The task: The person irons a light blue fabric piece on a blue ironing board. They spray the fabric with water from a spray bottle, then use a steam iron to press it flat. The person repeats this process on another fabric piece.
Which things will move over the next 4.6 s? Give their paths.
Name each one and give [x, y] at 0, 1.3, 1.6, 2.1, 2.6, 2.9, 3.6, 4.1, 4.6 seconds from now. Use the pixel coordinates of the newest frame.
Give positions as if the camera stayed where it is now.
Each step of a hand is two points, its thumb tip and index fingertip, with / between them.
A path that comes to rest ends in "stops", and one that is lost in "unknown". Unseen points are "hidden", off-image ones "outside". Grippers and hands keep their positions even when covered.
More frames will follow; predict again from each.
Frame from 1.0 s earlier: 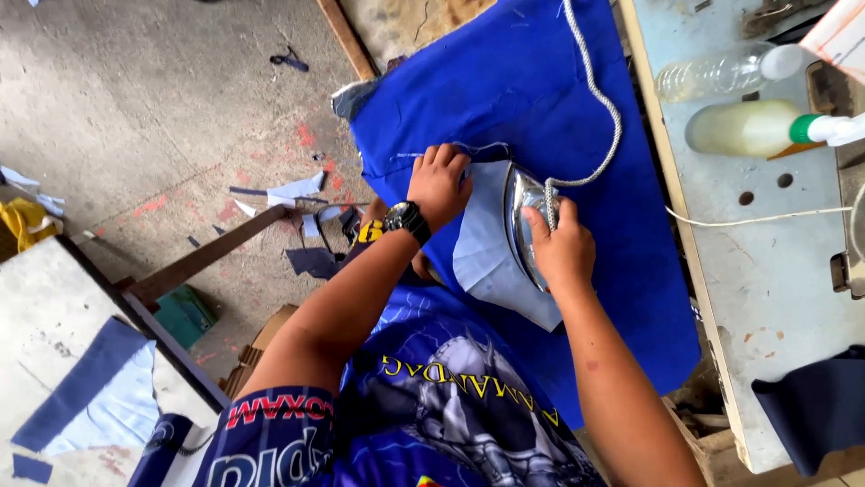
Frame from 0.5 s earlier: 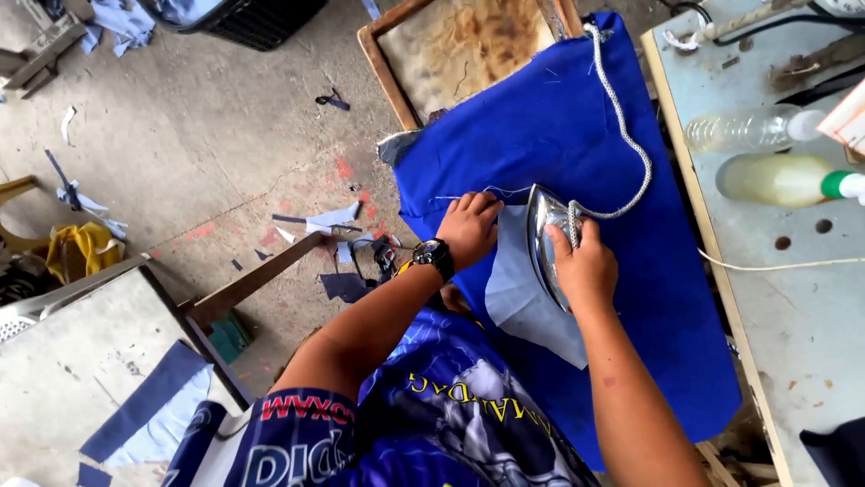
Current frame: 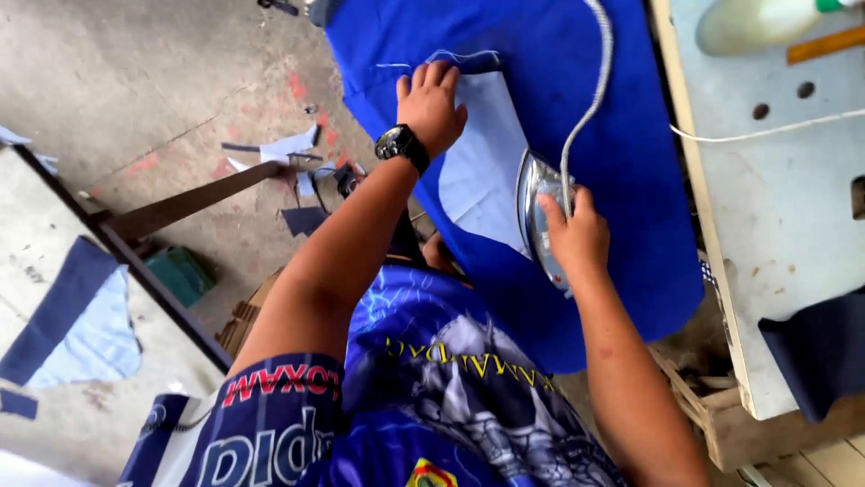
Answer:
steam iron: [546, 219] [560, 236] [553, 217] [544, 197] [529, 161] [524, 146] [529, 152] [536, 174] [584, 292]
light blue fabric piece with navy band: [484, 165] [502, 195] [495, 191] [488, 182] [485, 189] [486, 189] [493, 189] [488, 192] [507, 197]
left hand: [466, 113]/[458, 75] [521, 135]/[515, 90] [510, 96]/[514, 63] [493, 72]/[500, 74] [479, 69]/[473, 57] [475, 99]/[462, 81] [496, 75]/[464, 69] [479, 87]/[465, 81] [519, 144]/[532, 128]
right hand: [546, 202]/[568, 201] [559, 221]/[582, 213] [550, 194]/[571, 189] [542, 174]/[563, 171] [524, 126]/[553, 128] [520, 115]/[550, 115] [526, 119]/[553, 123] [534, 141]/[560, 146] [590, 272]/[611, 274]

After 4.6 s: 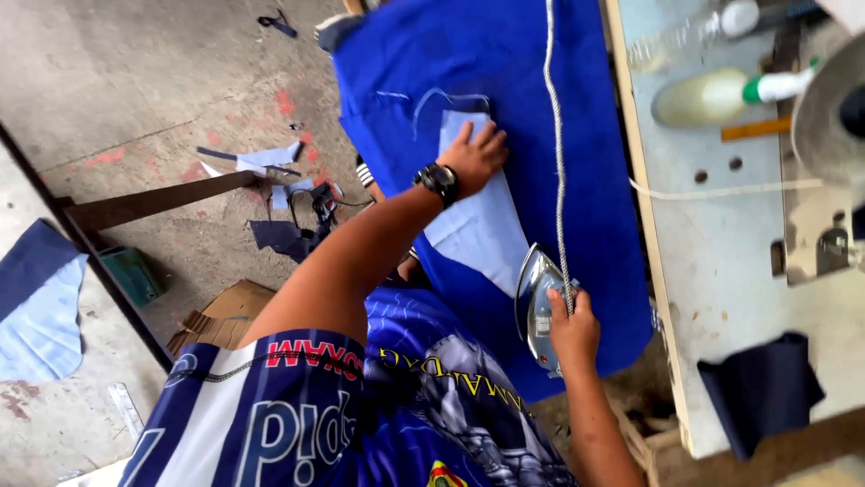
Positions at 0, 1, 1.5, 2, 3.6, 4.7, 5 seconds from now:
steam iron: [543, 308] [517, 340] [447, 219] [382, 11] outside outside outside
light blue fabric piece with navy band: [478, 214] [415, 291] [320, 275] [202, 168] [66, 110] outside outside
left hand: [495, 165]/[507, 152] [366, 298]/[352, 304] [320, 265]/[305, 277] [186, 160]/[205, 184] [71, 89]/[88, 126] outside outside
right hand: [550, 290]/[569, 294] [540, 315]/[535, 319] [475, 179]/[483, 187] outside outside unknown

